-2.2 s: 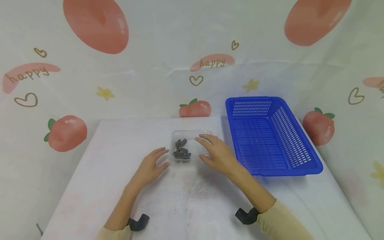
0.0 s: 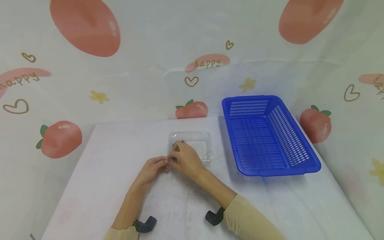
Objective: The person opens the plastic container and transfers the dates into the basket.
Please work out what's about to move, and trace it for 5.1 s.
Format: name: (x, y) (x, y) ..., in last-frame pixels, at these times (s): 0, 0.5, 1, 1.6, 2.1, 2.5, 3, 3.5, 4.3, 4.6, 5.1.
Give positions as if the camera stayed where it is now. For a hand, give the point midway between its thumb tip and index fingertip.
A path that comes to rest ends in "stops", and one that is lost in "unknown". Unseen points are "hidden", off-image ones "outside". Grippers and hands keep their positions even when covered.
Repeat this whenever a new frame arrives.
left hand: (166, 163) (167, 163) (165, 163) (165, 163) (166, 163) (165, 161) (169, 154) stops
right hand: (166, 162) (166, 160) (165, 151) (164, 142) (172, 126) (192, 114) (202, 114) (202, 123) (183, 143) (182, 147) (181, 149)

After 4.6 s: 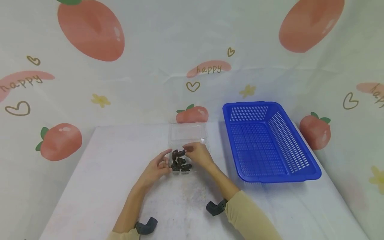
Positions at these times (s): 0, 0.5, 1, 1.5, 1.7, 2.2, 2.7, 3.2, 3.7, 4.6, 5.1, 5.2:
dark brown date: (181, 153) (181, 153) (180, 154) (179, 148) (179, 145) (185, 132) (203, 120) (218, 114) (230, 113) (235, 124) (234, 127) (234, 128)
right hand: (182, 151) (181, 153) (180, 154) (179, 148) (179, 145) (186, 130) (203, 121) (219, 115) (231, 114) (237, 124) (237, 127) (238, 128)

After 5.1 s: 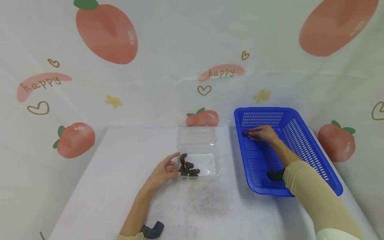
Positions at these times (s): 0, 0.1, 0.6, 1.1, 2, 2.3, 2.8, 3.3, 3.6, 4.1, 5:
right hand: (249, 133) (250, 133) (252, 131) (248, 122) (228, 126) (221, 134) (208, 142) (200, 152) (198, 158) (194, 162) (193, 171)

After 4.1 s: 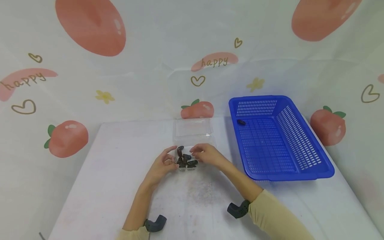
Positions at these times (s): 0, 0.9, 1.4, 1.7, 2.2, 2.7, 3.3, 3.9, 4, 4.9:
dark brown date: (193, 163) (190, 162) (188, 159) (188, 157) (193, 148) (212, 130) (230, 118) (241, 115) (243, 114) (253, 117)
right hand: (191, 155) (190, 164) (189, 159) (188, 154) (192, 147) (212, 130) (232, 118) (244, 113) (246, 114) (257, 117)

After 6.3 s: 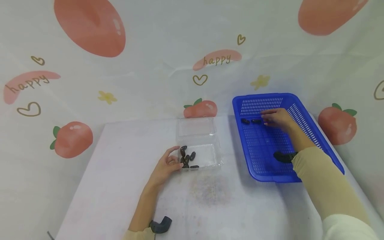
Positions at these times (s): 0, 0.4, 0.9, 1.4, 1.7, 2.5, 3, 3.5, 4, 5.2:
right hand: (261, 114) (257, 107) (245, 107) (228, 118) (219, 127) (200, 144) (194, 150) (194, 152) (194, 156) (190, 158)

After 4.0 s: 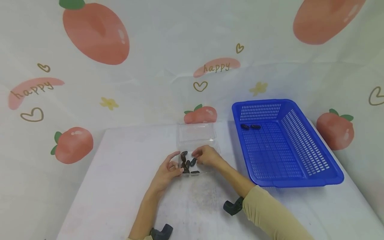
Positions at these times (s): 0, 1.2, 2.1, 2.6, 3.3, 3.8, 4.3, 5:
dark brown date: (193, 162) (191, 164) (195, 149) (209, 136) (234, 123) (250, 118) (263, 118) (267, 123)
right hand: (194, 161) (191, 162) (194, 149) (210, 136) (235, 123) (252, 117) (265, 116) (269, 121)

